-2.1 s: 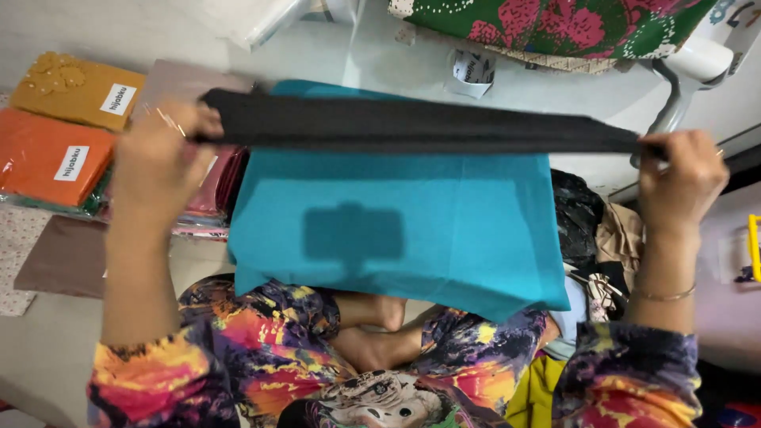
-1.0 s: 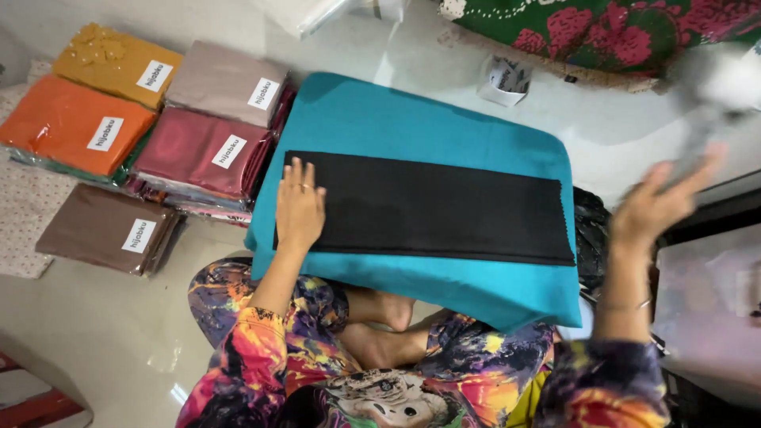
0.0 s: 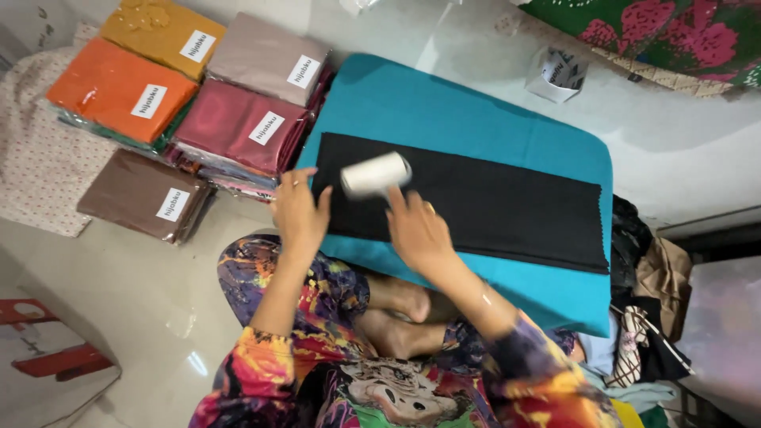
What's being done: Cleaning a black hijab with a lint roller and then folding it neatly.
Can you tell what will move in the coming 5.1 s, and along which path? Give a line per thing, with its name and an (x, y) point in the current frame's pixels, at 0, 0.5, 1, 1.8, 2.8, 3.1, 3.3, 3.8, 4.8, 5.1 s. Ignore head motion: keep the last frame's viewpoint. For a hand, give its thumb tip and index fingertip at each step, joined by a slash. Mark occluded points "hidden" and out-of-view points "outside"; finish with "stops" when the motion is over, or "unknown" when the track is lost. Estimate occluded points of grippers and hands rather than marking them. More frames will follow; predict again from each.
white lint roller with grey handle: (377, 178) (378, 226) (444, 222) (493, 263) (586, 219) (582, 273) (590, 234) (593, 269) (570, 193) (504, 242)
left hand: (329, 193)/(315, 175) (346, 142)/(361, 137) (382, 183)/(364, 147) (383, 189)/(364, 153) stops
right hand: (390, 217)/(391, 190) (400, 271)/(398, 237) (450, 272)/(458, 239) (498, 316)/(508, 281) (577, 258)/(594, 238) (569, 317)/(587, 297) (580, 275)/(597, 255) (585, 319)/(597, 296) (560, 228)/(574, 209) (503, 288)/(509, 262)

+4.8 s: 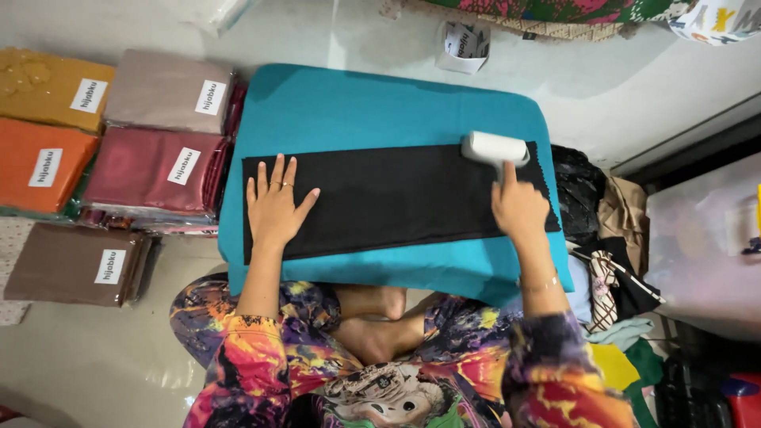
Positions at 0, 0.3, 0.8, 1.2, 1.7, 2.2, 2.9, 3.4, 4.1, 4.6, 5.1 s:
white lint roller with grey handle: (497, 151) (441, 212) (410, 181) (354, 160) (287, 188) (349, 223) (473, 187) (434, 184) (498, 174) (528, 222) (520, 154)
left hand: (318, 192)/(293, 163) (317, 192)/(292, 161) (285, 177)/(276, 155) (243, 179)/(249, 154) (222, 186)/(234, 156) (308, 186)/(296, 161) (322, 195)/(295, 160) stops
right hand: (496, 186)/(507, 165) (452, 257)/(455, 230) (416, 220)/(423, 197) (362, 203)/(370, 173) (312, 230)/(308, 201) (380, 274)/(369, 234) (471, 230)/(483, 206) (446, 230)/(451, 200) (506, 213)/(512, 190) (525, 269)/(540, 244) (519, 192)/(531, 170)

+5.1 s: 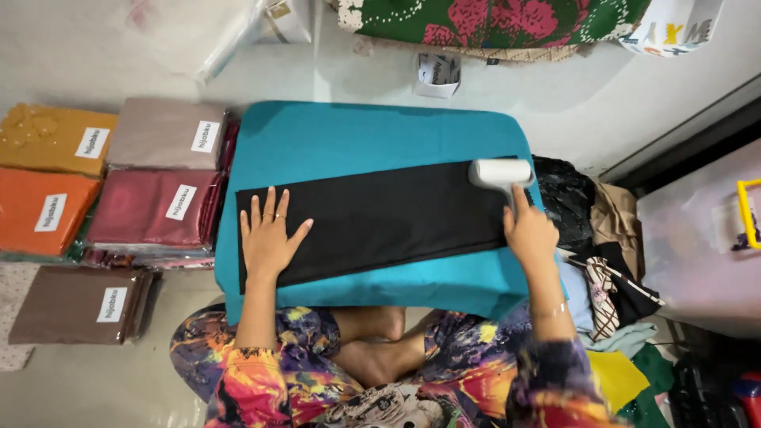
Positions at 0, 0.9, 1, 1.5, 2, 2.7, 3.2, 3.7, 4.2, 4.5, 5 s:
white lint roller with grey handle: (503, 175) (512, 228) (517, 238) (497, 198) (482, 183) (469, 181) (443, 188) (497, 238) (425, 234) (435, 252) (278, 205)
left hand: (311, 222)/(285, 194) (311, 219)/(284, 188) (313, 219)/(286, 189) (311, 219)/(289, 192) (312, 219)/(290, 193) (303, 224)/(286, 200) (299, 221)/(284, 199) (299, 221)/(283, 198) (301, 223)/(278, 194) (302, 219)/(279, 195) (249, 218)/(243, 191)
right hand: (505, 211)/(515, 190) (520, 272)/(531, 246) (524, 277)/(536, 249) (501, 230)/(509, 210) (488, 212)/(495, 191) (471, 210)/(482, 190) (451, 228)/(453, 200) (508, 269)/(514, 248) (448, 277)/(443, 240) (469, 293)/(464, 257) (300, 245)/(292, 213)

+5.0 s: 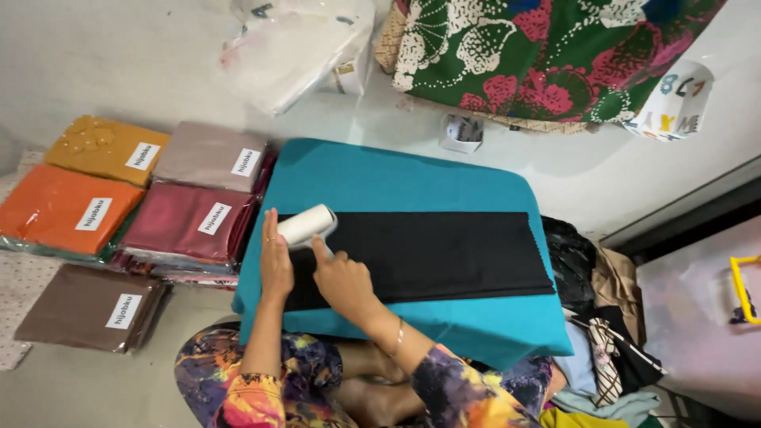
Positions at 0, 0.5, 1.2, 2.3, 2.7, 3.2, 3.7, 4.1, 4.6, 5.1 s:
black hijab: (407, 257) (407, 257) (407, 257) (407, 257) (407, 257) (408, 267) (406, 262) (408, 263) (418, 265) (415, 273)
white lint roller with grey handle: (308, 227) (377, 240) (472, 244) (666, 134) (651, 140) stops
left hand: (279, 236)/(275, 211) (332, 247)/(310, 222) (338, 249)/(314, 220) (339, 255)/(318, 227) (336, 314)/(340, 293) (267, 310)/(292, 295) (260, 294)/(272, 285) (260, 289)/(273, 282) (209, 218)/(215, 208) (399, 258)/(399, 236)
right hand: (321, 268)/(318, 236) (391, 278)/(390, 251) (483, 283)/(487, 258) (640, 179)/(677, 157) (505, 305)/(502, 290) (531, 303)/(525, 308) (535, 297)/(533, 296) (534, 308)/(532, 284) (620, 255)/(620, 250) (537, 266)/(554, 264)

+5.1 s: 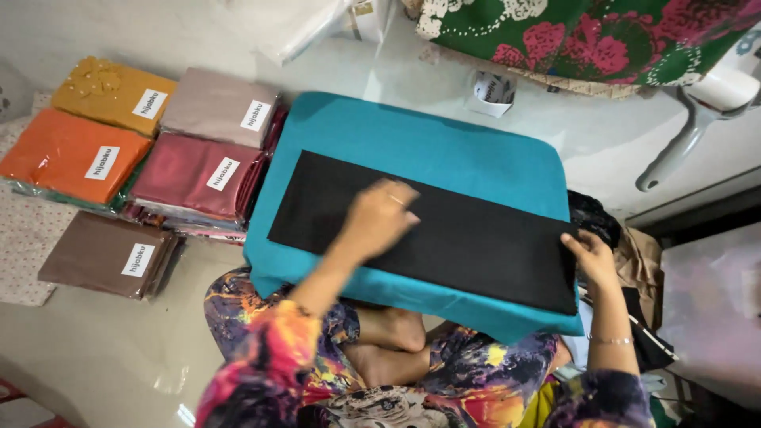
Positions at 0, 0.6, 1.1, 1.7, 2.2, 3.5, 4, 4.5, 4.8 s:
black hijab: (428, 235) (401, 216) (364, 210) (348, 206) stops
white lint roller with grey handle: (718, 95) (718, 95) (718, 95) (718, 95) (718, 95) (355, 194) (383, 219) (401, 199) (404, 231)
left hand: (412, 219)/(414, 195) (447, 230)/(447, 207) (310, 192)/(322, 189) (294, 192)/(295, 152) (320, 200)/(314, 164) (307, 199)/(297, 175) (314, 202)/(297, 178) (313, 203)/(290, 180) (289, 210)/(280, 185)
right hand: (560, 235)/(578, 234) (523, 229)/(531, 216) (405, 225)/(411, 181) (411, 189)/(417, 165) (378, 245)/(386, 203) (384, 223)/(372, 203) (407, 257)/(397, 230) (425, 237)/(416, 210) (441, 263)/(425, 242)

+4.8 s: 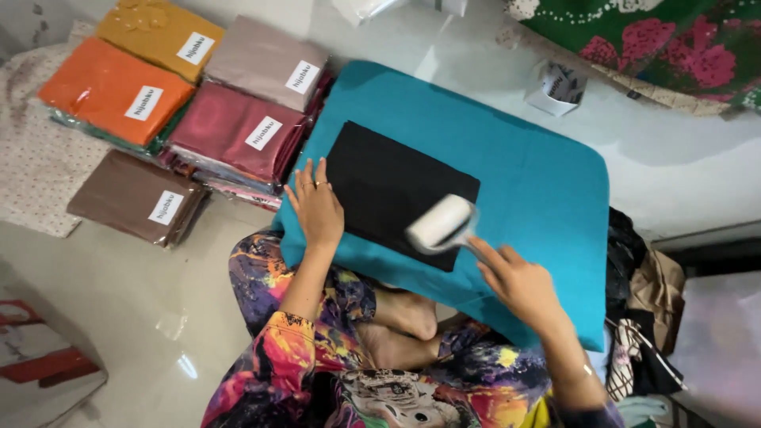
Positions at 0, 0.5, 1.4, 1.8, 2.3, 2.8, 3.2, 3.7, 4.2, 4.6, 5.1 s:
black hijab: (398, 194) (398, 194) (398, 194) (398, 194) (398, 194) (398, 194) (392, 195) (388, 191) (378, 182) (356, 173) (342, 170)
white lint roller with grey handle: (442, 225) (422, 225) (401, 202) (398, 183) (448, 175) (457, 208) (492, 231) (515, 227) (513, 229) (498, 225) (388, 171)
left hand: (327, 185)/(322, 158) (319, 192)/(323, 158) (320, 194)/(340, 183) (324, 193)/(338, 181) (323, 192)/(339, 180) (433, 272)/(411, 235) (437, 278)/(451, 248) (429, 263)/(447, 230) (401, 227)/(421, 198) (325, 184)/(352, 178) (304, 186)/(288, 172)
right hand: (482, 265)/(469, 241) (468, 266)/(453, 241) (436, 248)/(428, 221) (427, 228)/(422, 202) (457, 220)/(459, 194) (469, 256)/(474, 227) (515, 281)/(524, 251) (537, 282)/(547, 256) (537, 283)/(546, 257) (526, 277)/(533, 251) (437, 216)/(432, 188)

